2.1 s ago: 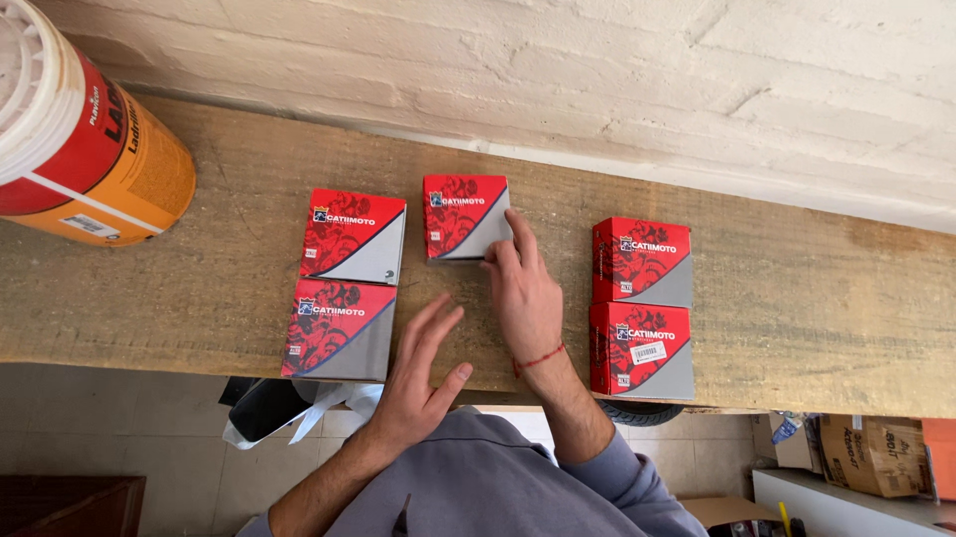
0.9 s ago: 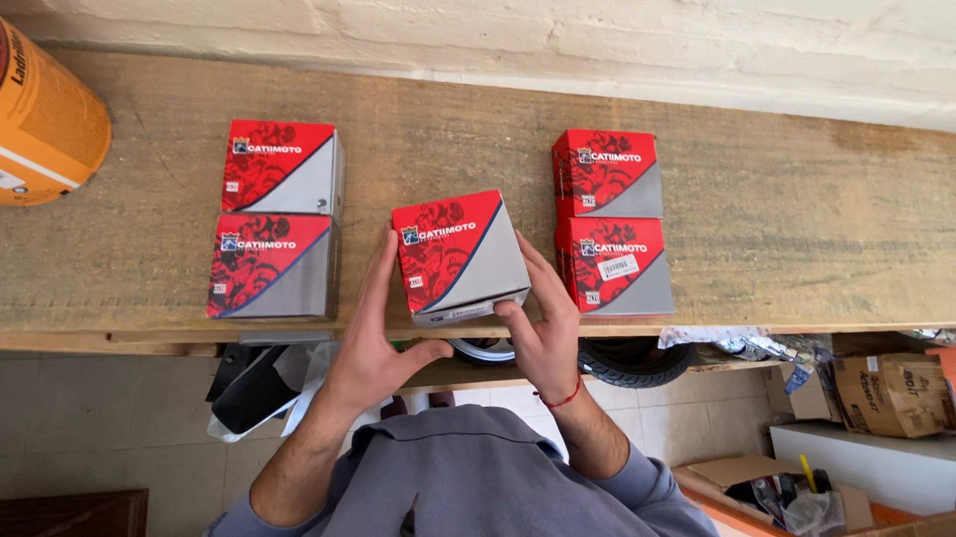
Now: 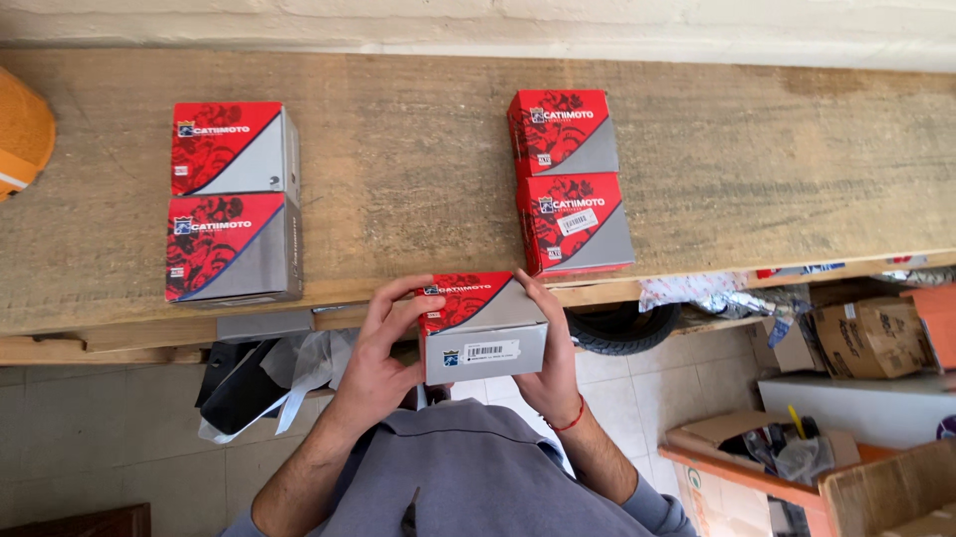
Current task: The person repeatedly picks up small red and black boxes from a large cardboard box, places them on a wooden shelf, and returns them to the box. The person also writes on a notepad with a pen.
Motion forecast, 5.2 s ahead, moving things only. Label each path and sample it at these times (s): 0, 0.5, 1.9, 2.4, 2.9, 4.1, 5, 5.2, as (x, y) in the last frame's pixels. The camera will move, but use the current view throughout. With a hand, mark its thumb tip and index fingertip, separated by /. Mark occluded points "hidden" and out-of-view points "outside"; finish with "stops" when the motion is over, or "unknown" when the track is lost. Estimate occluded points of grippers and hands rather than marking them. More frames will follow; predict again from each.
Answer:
red and grey Catimoto box: (482, 325) (510, 364) (899, 511) outside outside outside outside outside
left hand: (455, 369)/(439, 299) (487, 401)/(485, 321) (897, 518)/(901, 460) outside outside outside outside outside
right hand: (486, 344)/(526, 286) (516, 381)/(560, 333) (892, 527)/(945, 531) outside outside outside outside outside

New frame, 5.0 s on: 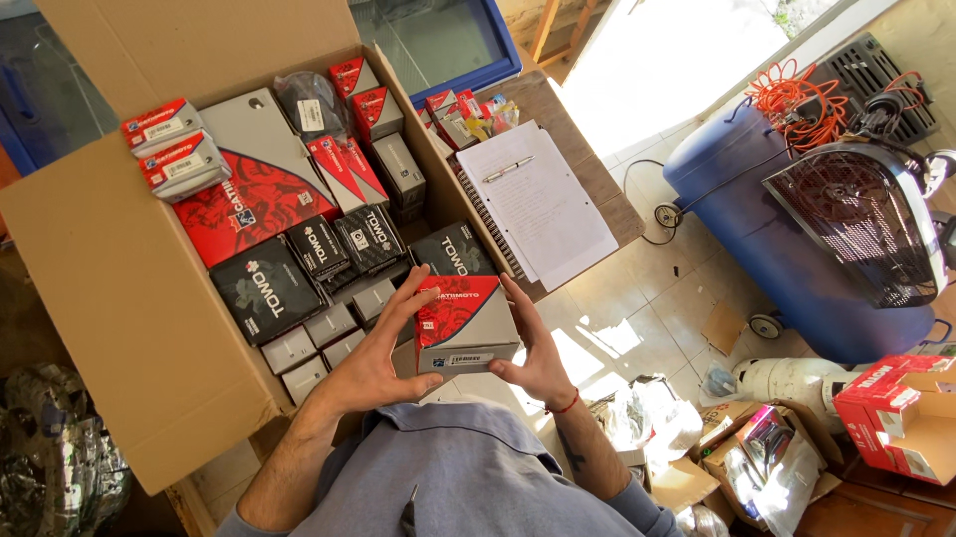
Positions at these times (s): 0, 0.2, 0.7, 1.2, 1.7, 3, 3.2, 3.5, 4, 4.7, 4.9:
red and grey Catimoto box: (466, 321) (465, 298) (464, 249) stops
left hand: (442, 382)/(439, 289) (442, 352)/(420, 250) (452, 303)/(429, 211) (462, 297)/(422, 221) (468, 301)/(428, 224) (460, 291)/(443, 238) stops
right hand: (488, 368)/(505, 275) (485, 347)/(501, 265) (495, 291)/(481, 215) (495, 283)/(466, 212) (495, 288)/(472, 215) (508, 287)/(501, 273) stops

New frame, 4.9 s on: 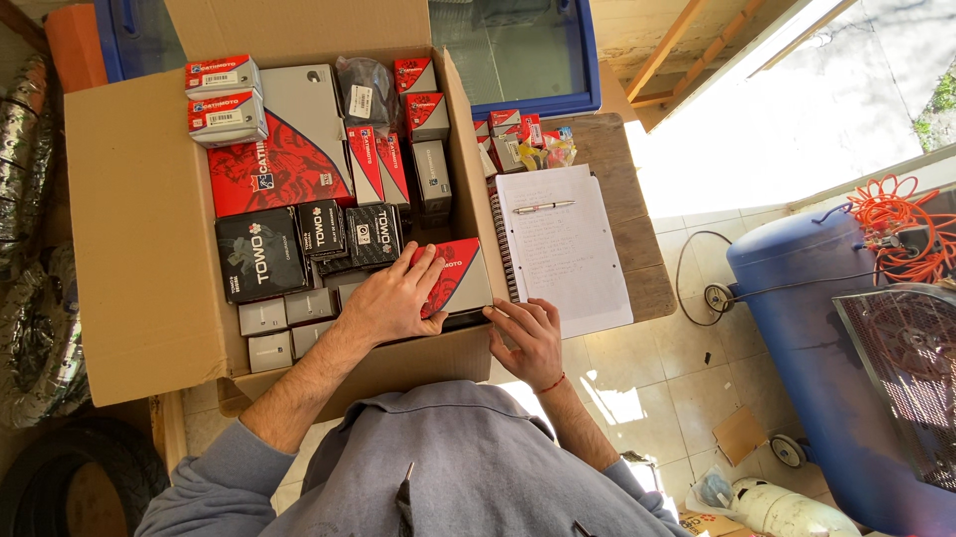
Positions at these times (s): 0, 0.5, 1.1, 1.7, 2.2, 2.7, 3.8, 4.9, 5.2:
left hand: (441, 315)/(441, 260) (438, 324)/(435, 255) (439, 324)/(438, 256) (439, 318)/(438, 253) (449, 324)/(443, 251) (449, 322)/(444, 250) (381, 276)/(393, 266) (421, 317)/(420, 296) (421, 317)/(420, 296)
right hand: (490, 327)/(484, 310) (488, 329)/(481, 315) (490, 327)/(482, 313) (488, 325)/(482, 309) (479, 330)/(468, 318) (482, 326)/(469, 315) (491, 309)/(488, 288) (462, 227)/(454, 204) (470, 229)/(455, 222)

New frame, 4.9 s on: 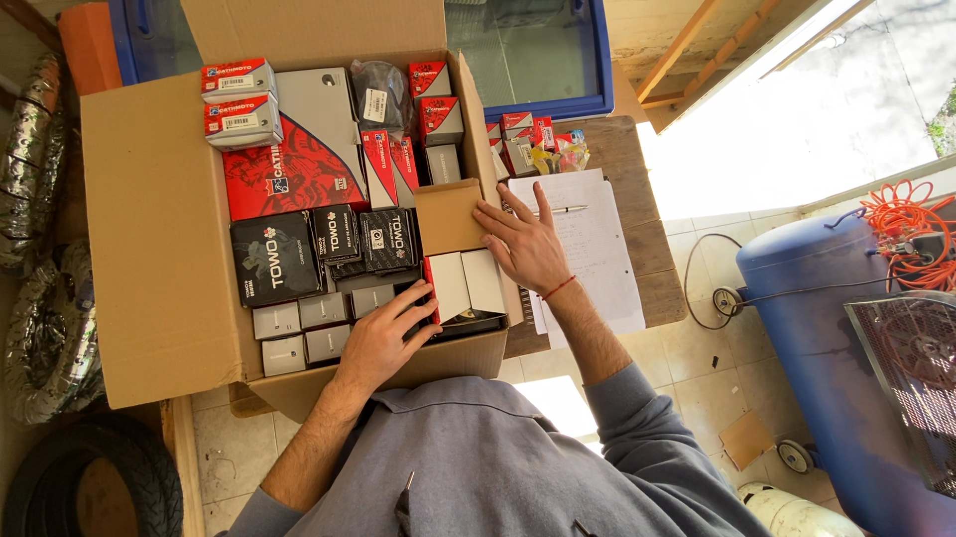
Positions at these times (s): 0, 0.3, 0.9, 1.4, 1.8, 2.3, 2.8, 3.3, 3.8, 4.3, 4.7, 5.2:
left hand: (438, 324)/(438, 303) (438, 324)/(438, 303) (450, 324)/(443, 272) (449, 326)/(443, 265) (449, 325)/(444, 263) (448, 325)/(443, 264) (458, 323)/(452, 264) (478, 319)/(471, 304) (424, 318)/(430, 281) (426, 317)/(429, 271) (421, 320)/(424, 279) (434, 318)/(428, 274)
right hand: (481, 234)/(472, 211) (487, 237)/(471, 229) (481, 252)/(475, 216) (473, 329)/(471, 315) (515, 306)/(515, 295) (514, 315)/(505, 291) (499, 320)/(499, 303) stops

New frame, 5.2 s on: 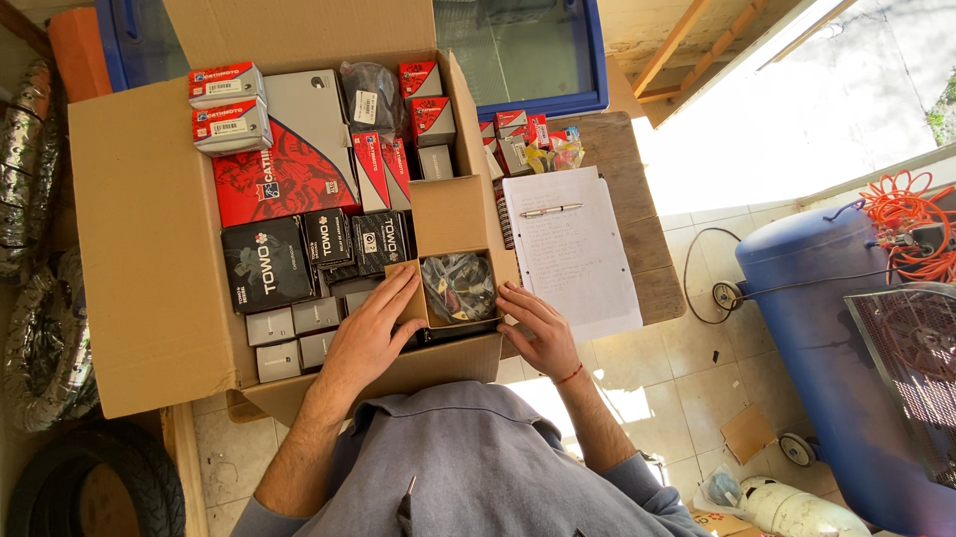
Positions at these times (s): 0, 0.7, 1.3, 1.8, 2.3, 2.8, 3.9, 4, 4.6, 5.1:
left hand: (426, 321)/(420, 276) (428, 324)/(419, 276) (428, 324)/(419, 277) (428, 325)/(420, 277) (394, 325)/(383, 281) (445, 328)/(446, 284) (421, 297)/(420, 253) (408, 280)/(403, 235) (435, 304)/(448, 285) (423, 292)/(418, 252)
right hand: (496, 324)/(493, 301) (503, 324)/(503, 298) (498, 324)/(503, 282) (469, 334)/(466, 302) (493, 330)/(485, 305) (498, 332)/(487, 307) (478, 189)/(465, 175) (476, 205)/(465, 193) (493, 294)/(485, 276) (490, 285)/(482, 268)

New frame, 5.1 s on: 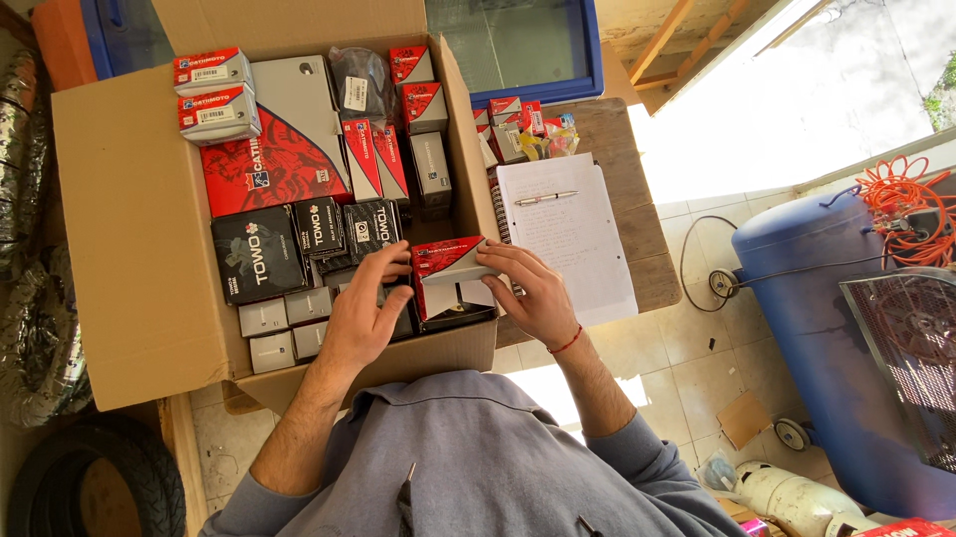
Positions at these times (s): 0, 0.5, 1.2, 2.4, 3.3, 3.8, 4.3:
left hand: (414, 285)/(408, 244) (419, 305)/(423, 282) (419, 299)/(427, 271) (429, 319)/(424, 317) (434, 322)/(428, 316) (444, 324)/(440, 269) (447, 336)/(437, 237)
right hand: (481, 276)/(473, 260) (478, 254)/(469, 231) (479, 278)/(473, 266) (482, 309)/(476, 306) (481, 317)/(475, 306) (484, 314)/(483, 285) (482, 323)/(483, 265)

